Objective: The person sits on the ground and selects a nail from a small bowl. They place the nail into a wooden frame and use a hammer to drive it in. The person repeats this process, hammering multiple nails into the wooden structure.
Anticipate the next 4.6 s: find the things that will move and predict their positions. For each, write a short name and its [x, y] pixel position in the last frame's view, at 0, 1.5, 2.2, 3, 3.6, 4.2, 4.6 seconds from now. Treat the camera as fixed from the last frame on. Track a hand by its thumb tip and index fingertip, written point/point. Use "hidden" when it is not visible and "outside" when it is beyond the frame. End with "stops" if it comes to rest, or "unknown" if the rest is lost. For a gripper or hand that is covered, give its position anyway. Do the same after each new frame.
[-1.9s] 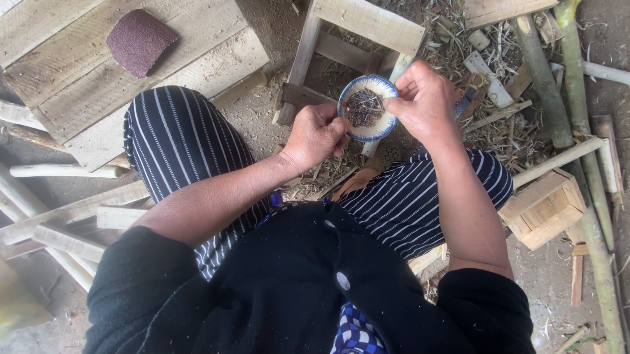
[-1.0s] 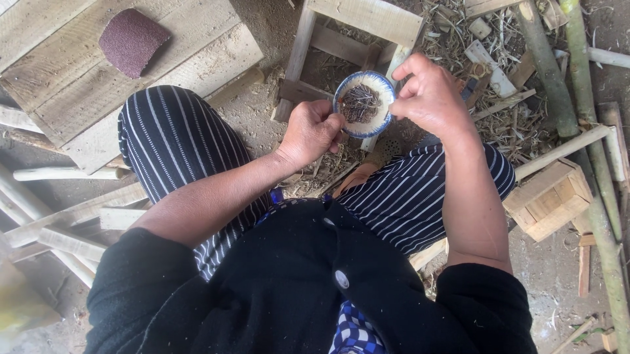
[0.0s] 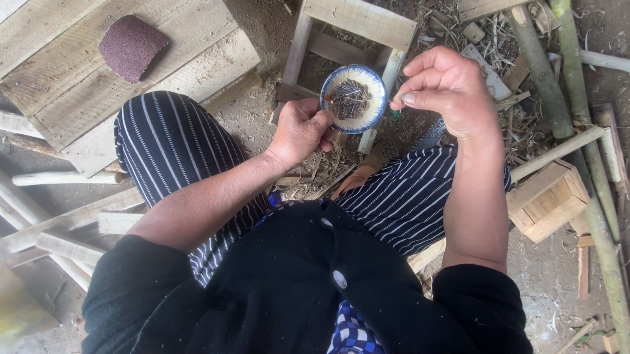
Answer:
small blue-rimmed bowl of nails: [353, 98] [354, 111] [353, 110] [349, 109] [349, 109] [349, 108] [350, 119]
left hand: [330, 116]/[332, 126] [329, 124]/[332, 134] [328, 121]/[330, 135] [326, 122]/[327, 134] [324, 121]/[326, 132] [325, 119]/[327, 130] [324, 129]/[325, 139]
right hand: [401, 98]/[405, 76] [370, 107]/[371, 96] [373, 119]/[370, 125] [377, 115]/[365, 116] [369, 123]/[359, 132] [356, 126]/[363, 130] [378, 112]/[378, 113]

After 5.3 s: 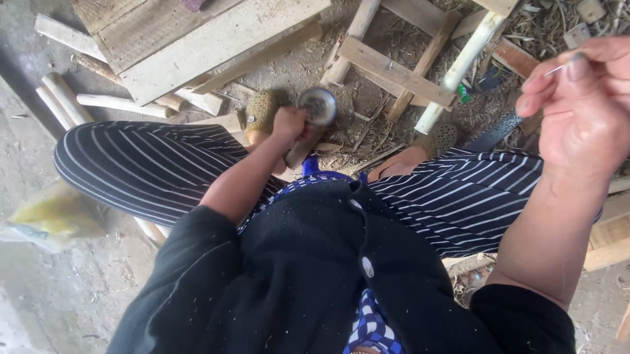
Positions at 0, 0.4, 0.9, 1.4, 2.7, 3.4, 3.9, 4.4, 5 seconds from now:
small blue-rimmed bowl of nails: [317, 105] [293, 67] stops
small metal nail: [554, 71] [533, 87] [511, 102] [451, 109] [456, 97] [454, 95] [455, 95] [452, 95] [447, 97]
left hand: [300, 114]/[306, 123] [293, 81]/[298, 86] [303, 50]/[313, 56] [346, 32]/[353, 19] [440, 101]/[445, 85] [440, 101]/[445, 85] [438, 103]/[447, 86] [446, 101]/[452, 88] [446, 101]/[448, 98]
right hand: [573, 58]/[579, 51] [580, 63]/[585, 54] [518, 94]/[520, 97] [460, 107]/[459, 106] [461, 99]/[460, 98] [462, 95]/[457, 99] [462, 95]/[458, 98] [456, 96]/[454, 99] [448, 98]/[452, 103]

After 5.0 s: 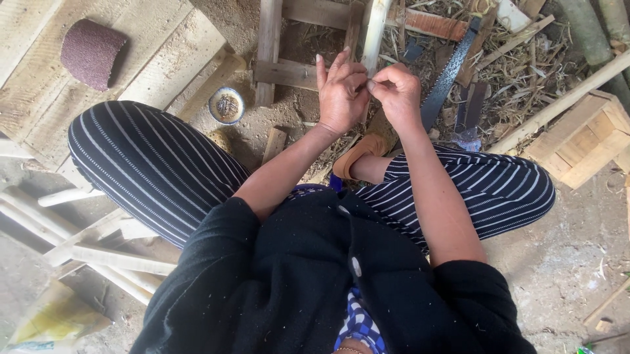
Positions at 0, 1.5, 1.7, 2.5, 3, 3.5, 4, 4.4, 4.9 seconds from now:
short flat wooden block: [274, 145] [271, 152] [270, 153] [303, 90] [282, 108] stops
thin wooden stick: hidden hidden hidden [286, 161] [290, 150] [294, 137] [328, 106] [336, 101] [338, 99]
left hand: [368, 86]/[369, 83] [272, 158]/[265, 145] [277, 159]/[257, 136] [313, 109]/[313, 108] [283, 174]/[294, 159] [291, 149]/[293, 143] [327, 114]/[327, 114] [331, 106]/[329, 112] [320, 110]/[331, 108]

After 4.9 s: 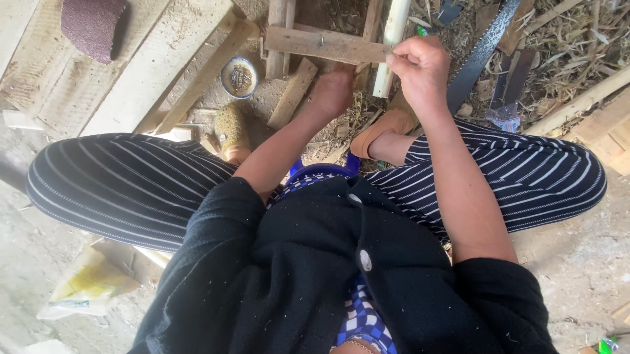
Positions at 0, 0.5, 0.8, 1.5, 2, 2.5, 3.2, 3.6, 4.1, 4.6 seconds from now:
flat wooden slat with a protruding nail: [328, 46] [330, 45] [330, 47] [327, 50] [331, 49] [328, 50] [328, 52] [322, 54] [326, 71] [323, 73]
thin wooden stick: [358, 71] [360, 69] [360, 72] [358, 78] hidden hidden [332, 119] [333, 99] [338, 96] [326, 106]
left hand: [339, 83]/[351, 81] [361, 75]/[359, 77] [338, 93]/[348, 86] [339, 92]/[351, 77] [355, 84]/[366, 78] [356, 86]/[358, 88] [343, 109]/[350, 109] [338, 80]/[338, 78] [344, 95]/[339, 98] [335, 84]/[330, 94]

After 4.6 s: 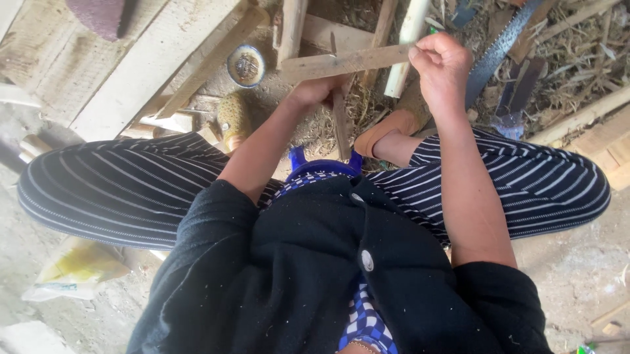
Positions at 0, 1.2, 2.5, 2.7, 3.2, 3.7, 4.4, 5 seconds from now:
flat wooden slat with a protruding nail: [346, 62] [349, 63] [348, 57] [348, 58] [346, 56] [345, 51] stops
thin wooden stick: [338, 98] hidden [313, 138] [328, 122] [376, 76] [385, 66] hidden hidden
left hand: [348, 77]/[341, 86] [301, 125]/[300, 124] [346, 116]/[362, 91] [351, 99]/[357, 92] [374, 80]/[381, 65] [381, 71]/[388, 69] [382, 64]/[390, 63] [372, 64]/[380, 67]

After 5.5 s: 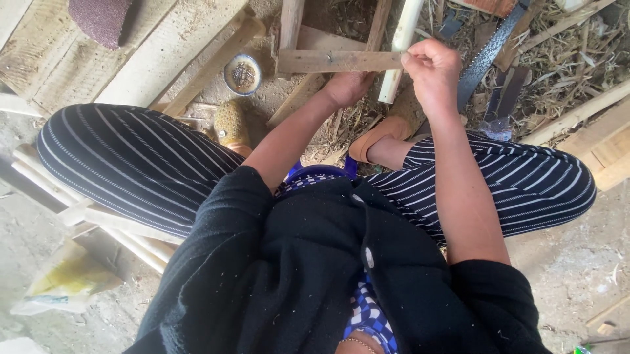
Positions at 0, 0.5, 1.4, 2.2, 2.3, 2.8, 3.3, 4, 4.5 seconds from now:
flat wooden slat with a protruding nail: [340, 61] [339, 62] [339, 61] [341, 62] [343, 61] [344, 62] [344, 60] [345, 49] [340, 45]
left hand: [376, 72]/[380, 67] [373, 81]/[382, 75] [397, 79]/[387, 83] [393, 72]/[391, 66] [393, 73]/[391, 72] [393, 73]/[389, 72] [371, 77]/[375, 50] [350, 35]/[368, 45] [375, 67]/[376, 74]

